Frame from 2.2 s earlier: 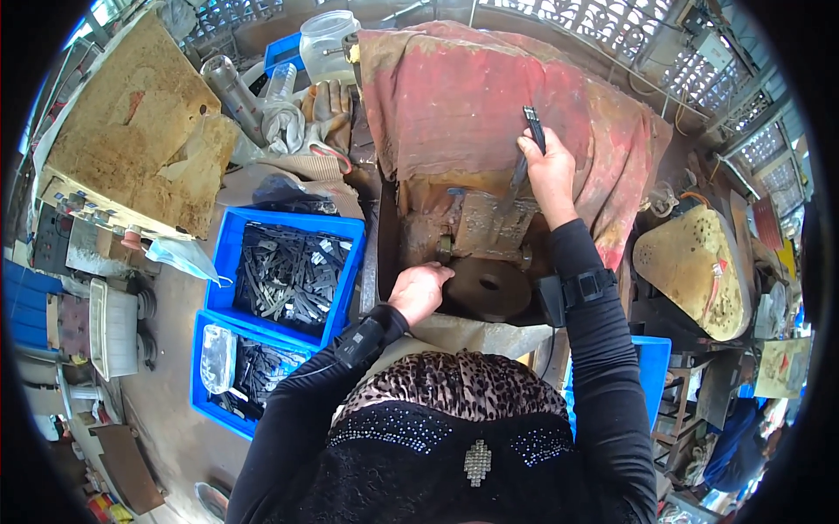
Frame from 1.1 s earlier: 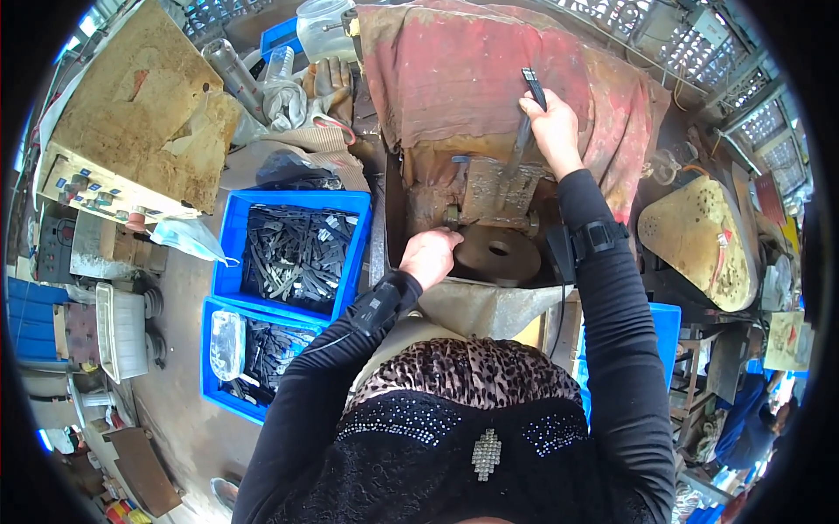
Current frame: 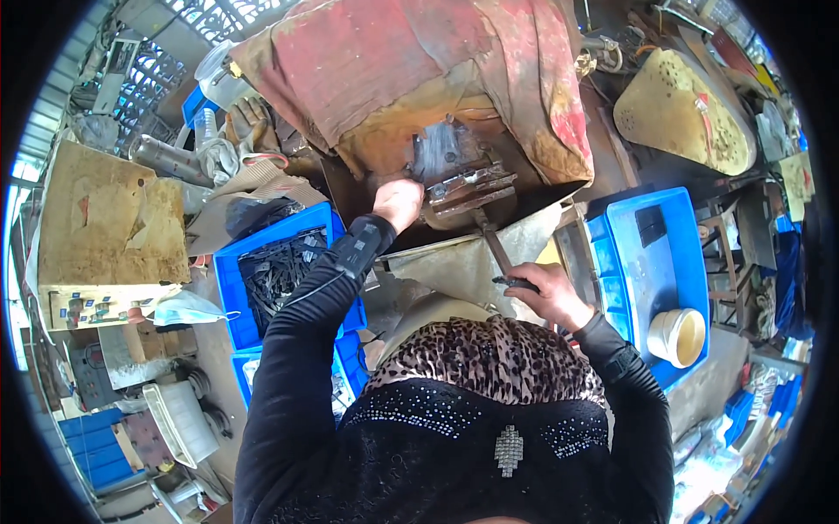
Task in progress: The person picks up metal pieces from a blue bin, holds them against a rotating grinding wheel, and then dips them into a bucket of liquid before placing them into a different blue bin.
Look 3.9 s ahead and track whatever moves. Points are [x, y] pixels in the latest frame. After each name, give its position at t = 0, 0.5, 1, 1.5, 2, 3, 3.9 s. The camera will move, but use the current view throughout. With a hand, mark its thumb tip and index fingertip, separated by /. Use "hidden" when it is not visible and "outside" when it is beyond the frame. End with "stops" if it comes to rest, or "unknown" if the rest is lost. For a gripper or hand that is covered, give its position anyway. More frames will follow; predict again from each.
hinged metal clamp plate with lever handle: [475, 203] [481, 203] [481, 203] [481, 203] [478, 205] [446, 143] [447, 137]
bundle of dark metal strips: [518, 283] [549, 199] [529, 168] [540, 174] [516, 277] [450, 57] [471, 162]
dark flat metal strip: hidden [437, 152] [504, 174] hidden hidden hidden hidden
dark flat metal strip: hidden hidden hidden [418, 153] [450, 176] hidden hidden
left hand: [417, 202]/[411, 205] [425, 183]/[416, 189] [504, 197]/[501, 189] [406, 186]/[409, 152] [418, 193]/[443, 176] [409, 217]/[410, 199] [452, 174]/[462, 172]
right hand: [507, 294]/[508, 275] [543, 211]/[535, 196] [519, 169]/[512, 162] [529, 183]/[529, 180] [508, 299]/[504, 276] [432, 76]/[440, 72] [473, 180]/[474, 179]

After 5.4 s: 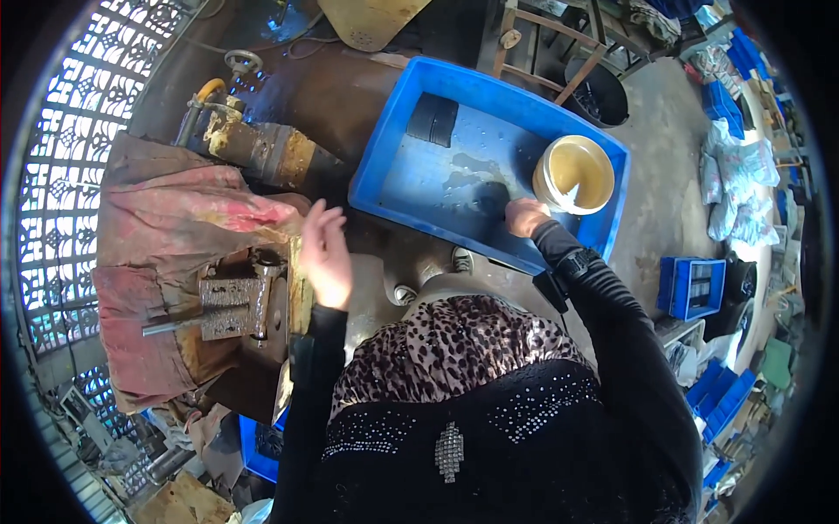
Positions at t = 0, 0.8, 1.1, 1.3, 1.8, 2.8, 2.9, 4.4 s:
bundle of dark metal strips: [514, 210] [582, 178] [566, 154] [519, 139] [479, 129] [463, 133] [464, 132] [457, 127]
left hand: [333, 223]/[323, 203] [290, 239]/[270, 223] [299, 238]/[278, 220] [299, 236]/[277, 218] [298, 243]/[277, 224] [299, 248]/[282, 226] [299, 248]/[282, 226] [300, 251]/[288, 230]
right hand: [512, 220]/[516, 221] [584, 181]/[585, 178] [565, 163]/[563, 167] [523, 155]/[525, 158] [472, 135]/[482, 139] [455, 129]/[474, 134] [455, 128]/[475, 133] [455, 105]/[474, 125]

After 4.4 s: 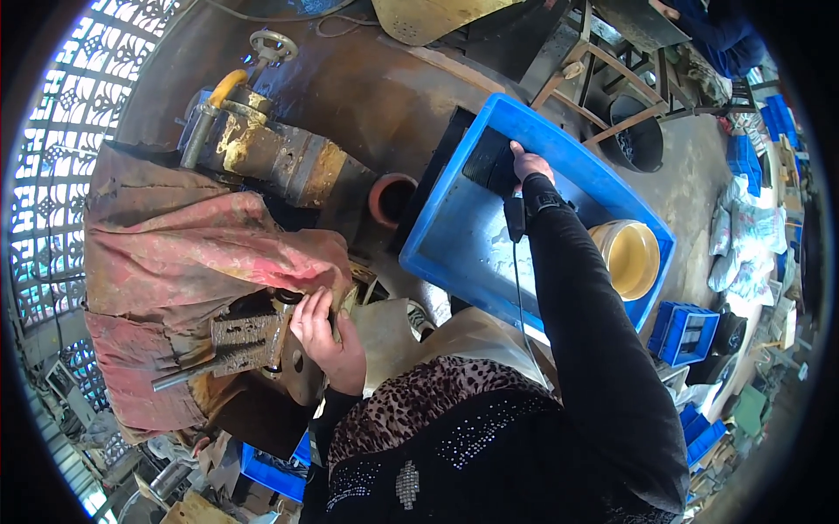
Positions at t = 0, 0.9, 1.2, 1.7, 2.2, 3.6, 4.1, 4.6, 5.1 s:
hinged metal clamp plate with lever handle: [239, 346] [239, 346] [239, 346] [239, 346] [239, 346] [239, 346] [239, 346] [246, 314] [246, 308]
bundle of dark metal strips: [509, 165] [516, 177] [518, 187] [522, 185] [519, 173] hidden hidden hidden hidden
right hand: [513, 142]/[525, 164] [511, 155]/[533, 171] [502, 202]/[534, 183] [510, 183]/[531, 179] [522, 156]/[524, 179] [517, 170]/[523, 171] [186, 292]/[193, 255] [146, 304]/[151, 262] [147, 292]/[153, 250]

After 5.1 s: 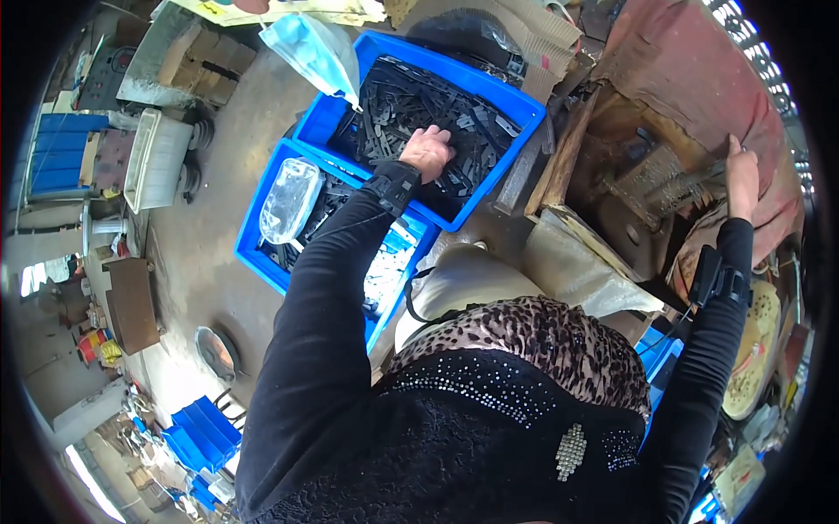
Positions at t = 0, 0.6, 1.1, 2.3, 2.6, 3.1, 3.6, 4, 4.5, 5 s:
hinged metal clamp plate with lever handle: [665, 186] [664, 181] [664, 220] [654, 249] [650, 252] [660, 263] [660, 263] [658, 260] [667, 249] [663, 190]
dark flat metal strip: hidden hidden hidden hidden hidden [678, 238] [643, 294] [609, 336] [648, 325] [743, 157]
dark flat metal strip: hidden [417, 111] [482, 106] [622, 166] [626, 170] [632, 176] [637, 183] [628, 201] hidden hidden
left hand: [437, 161]/[450, 158] [415, 128]/[415, 119] [467, 143]/[487, 115] [600, 180]/[617, 170] [598, 189]/[587, 185] [658, 235]/[646, 228] [616, 178]/[636, 179] [597, 184]/[623, 196] [572, 119]/[588, 110] [423, 163]/[436, 155]
right hand: [732, 134]/[744, 159] [730, 129]/[743, 146] [702, 243]/[706, 245] [617, 316]/[631, 318] [604, 321]/[621, 320] [683, 274]/[690, 260] [626, 332]/[631, 314] [602, 342]/[616, 323] [653, 309]/[665, 296] [734, 153]/[736, 145]

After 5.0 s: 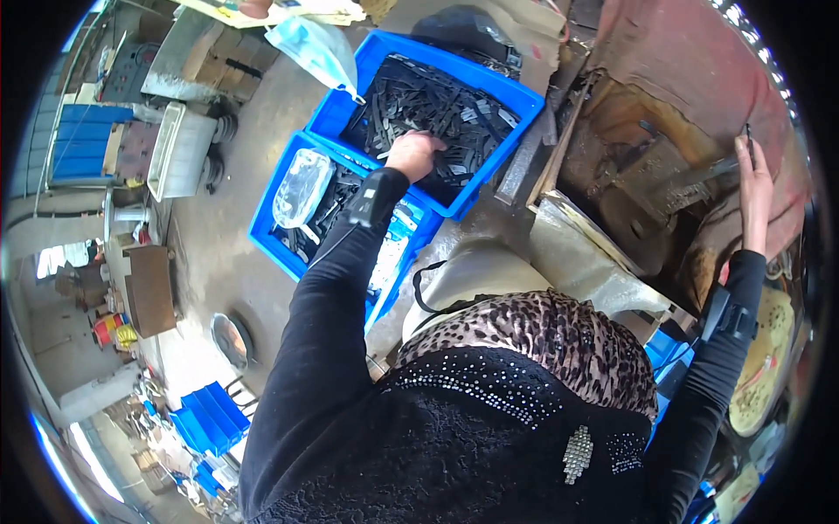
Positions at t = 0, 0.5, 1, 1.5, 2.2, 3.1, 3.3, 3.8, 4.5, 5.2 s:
dark flat metal strip: [750, 145] [750, 141] [754, 145] [748, 138] [696, 235] hidden hidden hidden hidden hidden
dark flat metal strip: hidden hidden hidden [437, 130] [513, 105] hidden hidden hidden hidden hidden
left hand: [428, 155]/[441, 147] [476, 156]/[470, 146] [450, 127]/[456, 121] [434, 150]/[440, 146] [494, 139]/[506, 99] [581, 164]/[599, 162] [578, 160]/[595, 158] [574, 150]/[590, 149] [555, 143]/[569, 144] [551, 148]/[567, 149]
right hand: [739, 141]/[742, 135] [740, 136]/[746, 126] [744, 142]/[751, 132] [738, 131]/[742, 123] [690, 247]/[688, 240] [679, 247]/[676, 249] [680, 246]/[676, 247] [711, 266]/[705, 265] [649, 379]/[640, 394] [655, 368]/[645, 393]

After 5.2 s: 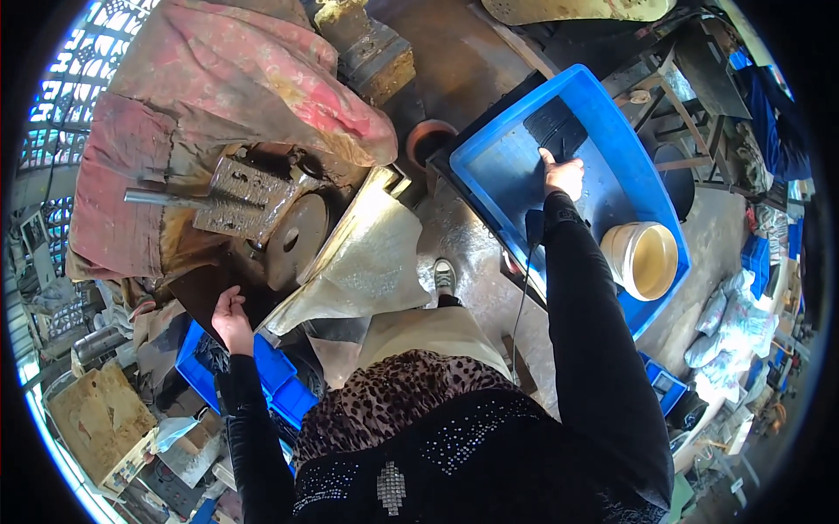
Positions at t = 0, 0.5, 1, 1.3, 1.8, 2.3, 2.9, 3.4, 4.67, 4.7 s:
dark flat metal strip: hidden hidden hidden hidden hidden hidden hidden outside [151, 164] [150, 163]
left hand: [235, 304]/[237, 288] [236, 303]/[238, 287] [236, 302]/[237, 286] [235, 300]/[237, 286] [236, 300]/[237, 287] [235, 299]/[237, 286] [235, 297]/[236, 283] [240, 288]/[240, 280] [265, 281]/[269, 270] [265, 281]/[269, 271]
right hand: [539, 150]/[574, 166] [537, 147]/[574, 164] [542, 154]/[578, 171] [540, 155]/[577, 170] [546, 160]/[580, 173] [548, 165]/[572, 171] [553, 160]/[570, 170] outside/[466, 9] [151, 174]/[160, 155] [151, 174]/[161, 155]

